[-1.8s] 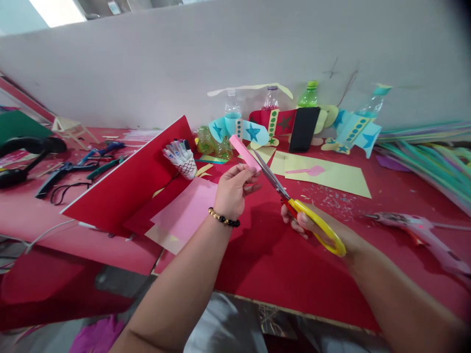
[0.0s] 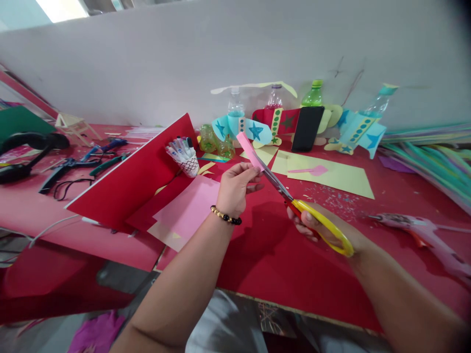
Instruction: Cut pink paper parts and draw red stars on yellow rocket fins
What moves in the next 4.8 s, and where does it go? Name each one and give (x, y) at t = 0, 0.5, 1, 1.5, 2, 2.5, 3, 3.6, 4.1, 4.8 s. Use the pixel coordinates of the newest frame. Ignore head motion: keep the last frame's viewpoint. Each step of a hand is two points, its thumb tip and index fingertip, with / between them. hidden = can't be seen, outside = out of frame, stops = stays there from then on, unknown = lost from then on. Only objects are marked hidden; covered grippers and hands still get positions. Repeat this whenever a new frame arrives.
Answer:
pink paper propeller cutout: (249, 151) (253, 149) (259, 149) (263, 149) (264, 149) (267, 149) (269, 151) (257, 149) (255, 151) (248, 154)

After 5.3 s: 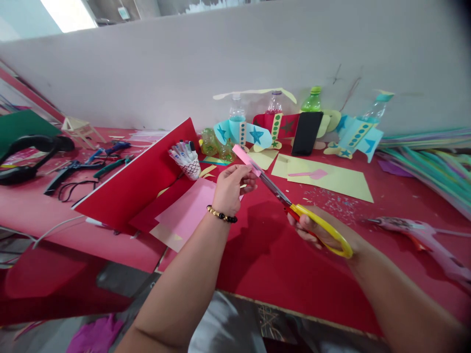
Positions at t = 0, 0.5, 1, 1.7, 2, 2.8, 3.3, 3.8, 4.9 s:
pink paper propeller cutout: (247, 160) (245, 162) (246, 162) (251, 164) (252, 164) (255, 166) (254, 167) (254, 168) (258, 171)

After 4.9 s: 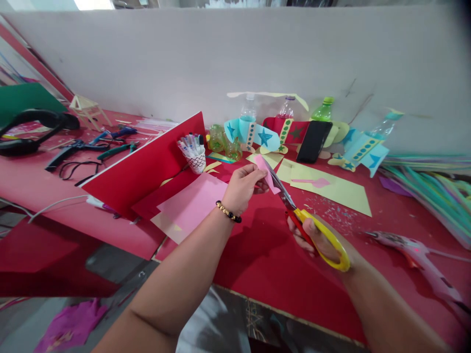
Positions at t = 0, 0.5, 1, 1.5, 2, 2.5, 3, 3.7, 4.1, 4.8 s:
pink paper propeller cutout: (266, 172) (266, 173) (264, 175) (267, 181) (259, 181) (253, 182) (262, 179) (293, 204) (294, 218) (307, 197)
left hand: (267, 171)/(262, 179) (266, 171)/(263, 178) (264, 167)/(258, 176) (268, 172)/(263, 180) (264, 172)/(260, 178) (260, 173)/(261, 177) (265, 169)/(262, 175) (297, 215)/(305, 198) (301, 214)/(306, 201) (295, 196)/(290, 202)
right hand: (306, 221)/(293, 232) (304, 222)/(295, 234) (304, 222)/(292, 232) (309, 222)/(297, 232) (312, 223)/(303, 233) (311, 225)/(300, 236) (292, 216)/(304, 222) (302, 208)/(295, 205) (305, 207)/(306, 213) (324, 198)/(324, 204)

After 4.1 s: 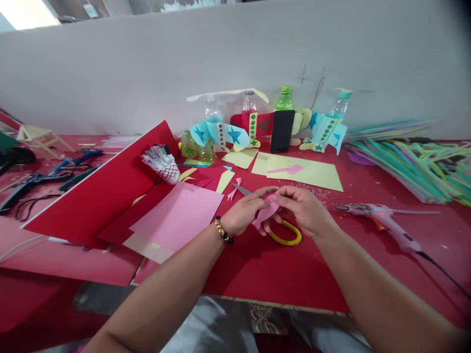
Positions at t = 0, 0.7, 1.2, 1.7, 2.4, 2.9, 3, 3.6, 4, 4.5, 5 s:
pink paper propeller cutout: (266, 210) (275, 187) (275, 189) (266, 188) (258, 180) (259, 179) (259, 179) (271, 197) (271, 199) (258, 188) (252, 182)
left hand: (272, 205)/(277, 191) (264, 188)/(262, 195) (272, 198)/(259, 182) (258, 183)/(256, 185) (240, 175)/(237, 177) (240, 173)/(234, 178) (240, 174)/(234, 178) (258, 181)/(251, 187) (275, 197)/(268, 201) (262, 185)/(257, 190) (255, 179)/(248, 186)
right hand: (273, 197)/(276, 203) (289, 185)/(292, 190) (285, 188)/(295, 195) (287, 186)/(294, 190) (287, 185)/(293, 181) (290, 183)/(293, 179) (292, 179)/(293, 179) (272, 202)/(273, 205) (270, 201)/(271, 206) (275, 199)/(278, 202) (287, 180)/(288, 190)

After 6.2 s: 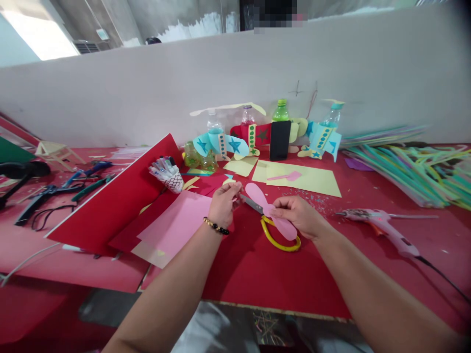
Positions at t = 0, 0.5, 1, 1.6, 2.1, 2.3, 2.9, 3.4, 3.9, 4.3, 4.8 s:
scissors with yellow and red handles: (266, 217) (266, 217) (266, 217) (266, 217) (266, 217) (266, 217) (266, 216) (263, 213) (265, 204) (264, 209) (266, 210)
pink paper propeller cutout: (269, 210) (267, 207) (264, 205) (254, 196) (250, 192) (250, 193) (237, 188) (231, 196) (240, 200) (241, 190) (241, 190)
left hand: (245, 183)/(241, 190) (274, 204)/(264, 210) (268, 198)/(257, 208) (256, 190)/(249, 198) (251, 186)/(244, 196) (252, 187)/(246, 196) (240, 183)/(234, 189) (237, 192)/(231, 192) (235, 196)/(234, 182) (243, 201)/(250, 194) (245, 200)/(250, 193)
right hand: (268, 213)/(273, 216) (268, 209)/(269, 214) (266, 215)/(273, 219) (269, 218)/(275, 220) (271, 216)/(275, 219) (270, 216)/(275, 217) (271, 226)/(273, 216) (267, 225)/(271, 217) (271, 216)/(276, 209) (270, 209)/(275, 207) (280, 195)/(284, 188)

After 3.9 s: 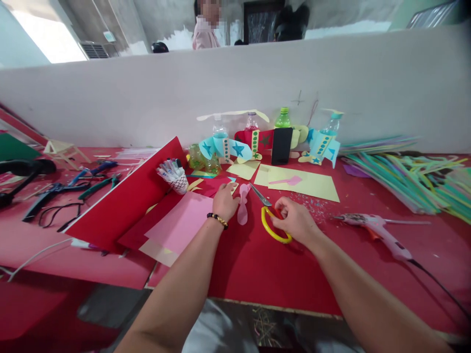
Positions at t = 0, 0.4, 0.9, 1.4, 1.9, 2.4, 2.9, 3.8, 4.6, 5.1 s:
small pink paper piece with rounded end: (294, 180) (294, 180) (294, 180) (294, 180) (294, 180) (294, 180) (295, 180) (309, 227) (304, 262) (304, 262)
left hand: (238, 198)/(238, 185) (246, 204)/(253, 197) (248, 202)/(253, 196) (221, 185)/(222, 177) (280, 178)/(276, 173) (282, 173)/(277, 170) (294, 176)/(289, 171) (316, 227)/(310, 222) (253, 255)/(258, 260) (184, 187)/(178, 182)
right hand: (273, 218)/(278, 212) (272, 211)/(277, 209) (281, 198)/(285, 191) (285, 220)/(284, 210) (308, 255)/(303, 245) (310, 255)/(304, 246) (310, 255)/(305, 247) (324, 252)/(320, 239) (328, 258)/(324, 249) (338, 259)/(337, 274)

